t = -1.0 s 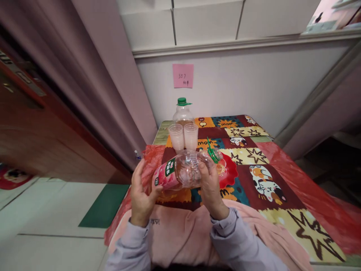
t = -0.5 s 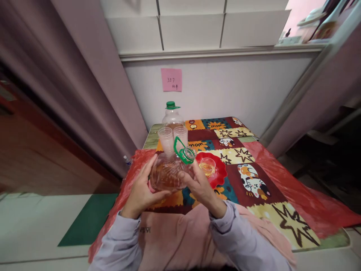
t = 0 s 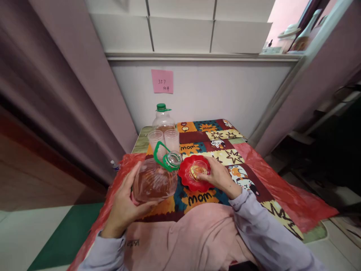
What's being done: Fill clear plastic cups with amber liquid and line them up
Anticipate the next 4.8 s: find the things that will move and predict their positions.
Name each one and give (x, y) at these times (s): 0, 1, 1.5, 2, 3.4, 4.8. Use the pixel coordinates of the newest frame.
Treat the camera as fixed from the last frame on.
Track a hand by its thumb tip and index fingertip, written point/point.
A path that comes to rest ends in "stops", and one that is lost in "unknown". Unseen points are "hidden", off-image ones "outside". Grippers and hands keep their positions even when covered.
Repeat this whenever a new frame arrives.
open plastic bottle with pink label and green handle: (157, 178) (156, 181) (153, 184) (150, 187) (155, 184) (145, 182)
clear plastic cup: (199, 169) (228, 147) (239, 138) (235, 139) stops
clear plastic cup: hidden hidden hidden hidden (170, 139) (198, 169)
right hand: (198, 174)/(202, 157) (222, 149)/(225, 141) (236, 137)/(244, 133) (233, 139)/(241, 134) (175, 141)/(176, 141) (195, 172)/(202, 156)

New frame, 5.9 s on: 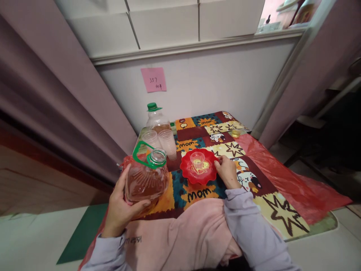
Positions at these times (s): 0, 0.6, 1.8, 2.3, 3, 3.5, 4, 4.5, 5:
open plastic bottle with pink label and green handle: (147, 181) (153, 178) (158, 177) (159, 178) (161, 178) (160, 180) (159, 179) (160, 182) (161, 182)
left hand: (150, 196)/(130, 166) (155, 195)/(135, 165) (158, 196)/(140, 164) (161, 198)/(143, 165) (165, 199)/(145, 165) (133, 187)/(128, 170) unknown
right hand: (217, 161)/(217, 160) (213, 158)/(219, 155) (198, 164)/(205, 149) (199, 164)/(209, 148) (167, 193)/(163, 165) (169, 193)/(166, 167) (171, 188)/(170, 159) (181, 171)/(175, 157) (184, 168)/(178, 156)

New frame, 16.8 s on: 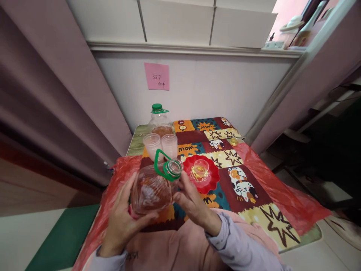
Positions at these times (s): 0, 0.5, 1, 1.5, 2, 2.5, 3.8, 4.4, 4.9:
clear plastic cup: (199, 171) (199, 171) (199, 171) (199, 171) (199, 171) (198, 171) (243, 145) stops
right hand: (172, 194)/(171, 167) (208, 169)/(213, 160) (198, 171)/(201, 158) (198, 172)/(202, 158) (198, 172)/(202, 160) (199, 172)/(203, 160) (241, 143)/(249, 142) (239, 144)/(247, 144) (238, 142)/(251, 139)

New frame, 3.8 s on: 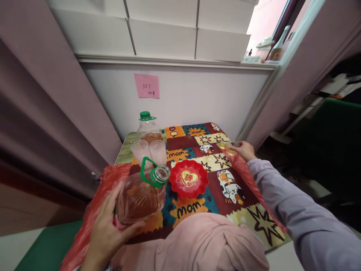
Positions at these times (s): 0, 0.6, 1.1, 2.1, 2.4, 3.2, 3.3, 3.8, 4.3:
clear plastic cup: hidden hidden hidden (138, 156) (139, 155) (134, 134) (151, 142) (189, 178) (187, 179)
left hand: (142, 214)/(121, 183) (136, 216)/(113, 186) unknown
right hand: (229, 147)/(236, 145) (227, 148)/(235, 148) (226, 146)/(238, 143) (142, 153)/(141, 151) (143, 152)/(146, 155) (149, 136)/(147, 137) (164, 142)/(162, 143) (190, 175)/(190, 177) (191, 157)/(191, 154)

